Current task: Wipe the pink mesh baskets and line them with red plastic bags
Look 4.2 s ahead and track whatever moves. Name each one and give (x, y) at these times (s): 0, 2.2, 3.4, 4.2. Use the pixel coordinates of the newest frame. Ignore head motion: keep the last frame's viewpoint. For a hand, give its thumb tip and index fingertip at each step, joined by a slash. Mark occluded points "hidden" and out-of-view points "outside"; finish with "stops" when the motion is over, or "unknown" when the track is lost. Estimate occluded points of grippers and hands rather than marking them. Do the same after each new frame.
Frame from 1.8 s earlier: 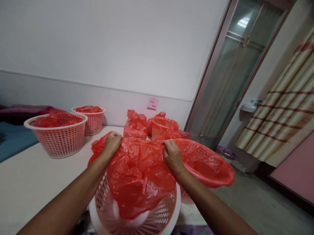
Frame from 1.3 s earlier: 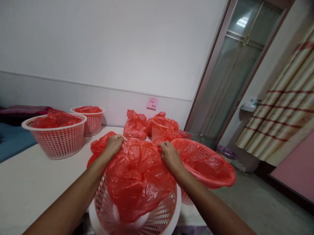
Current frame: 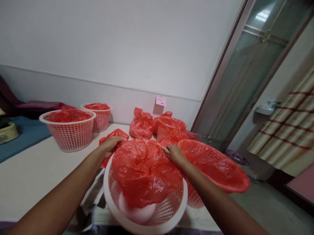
pink mesh basket: (145, 193) (132, 180) (133, 187) (131, 180)
red plastic bag: (145, 170) (132, 152) (138, 158) (139, 168)
left hand: (126, 140)/(124, 143) (99, 157)/(99, 155) (129, 176)/(132, 172) (116, 204)/(122, 202)
right hand: (163, 147)/(166, 153) (153, 140)/(154, 145) (171, 168)/(170, 167) (170, 174)/(169, 173)

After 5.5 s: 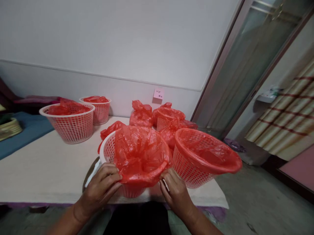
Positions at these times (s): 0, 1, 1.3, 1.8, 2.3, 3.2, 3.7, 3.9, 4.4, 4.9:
pink mesh basket: (133, 164) (135, 167) (137, 166) (135, 166) (134, 168) (133, 169) (133, 173) (134, 173) stops
red plastic bag: (141, 157) (138, 157) (139, 158) (135, 160) (136, 163) (133, 163) (131, 171) (131, 171) (134, 169) (135, 169)
left hand: (117, 179)/(122, 178) (108, 149)/(107, 147) (119, 148)/(115, 157) (101, 156)/(99, 159) (105, 185)/(111, 179) (92, 175)/(92, 172) (89, 174)/(89, 176) (93, 154)/(94, 161) (100, 138)/(97, 142) unknown
right hand: (163, 180)/(160, 183) (145, 187)/(141, 182) (147, 187)/(141, 184) (148, 192)/(141, 188) (149, 191)/(141, 186) (148, 194)/(141, 189) (147, 200)/(141, 201) (145, 202)/(141, 203) (146, 199)/(141, 200) (148, 196)/(142, 197)

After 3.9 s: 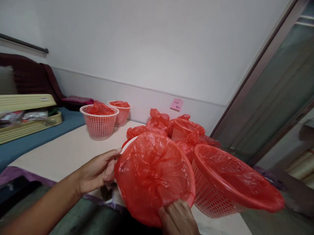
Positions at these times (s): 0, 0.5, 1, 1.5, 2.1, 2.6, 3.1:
pink mesh basket: (154, 179) (155, 178) (155, 177) (152, 172) (153, 173) (154, 172) (156, 171)
red plastic bag: (154, 176) (156, 175) (155, 175) (153, 158) (154, 160) (155, 160) (156, 165)
left hand: (124, 152)/(125, 159) (128, 139)/(126, 142) unknown
right hand: (165, 212)/(159, 211) (164, 209)/(159, 209) (167, 207)/(160, 205) (166, 189)/(160, 183) (164, 192)/(161, 181) (177, 192)/(172, 180) (172, 198)/(164, 194)

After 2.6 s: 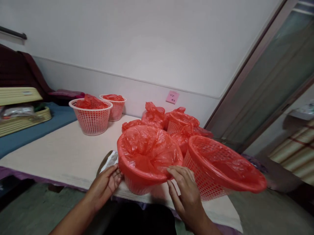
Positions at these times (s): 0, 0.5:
left hand: (120, 166)/(120, 164) (130, 170)/(129, 170)
right hand: (171, 181)/(166, 171) (166, 187)/(158, 184)

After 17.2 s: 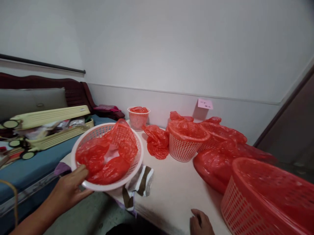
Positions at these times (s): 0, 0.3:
pink mesh basket: (107, 158) (119, 172)
red plastic bag: (108, 155) (120, 165)
left hand: (94, 185)/(87, 185) (101, 206)/(99, 197)

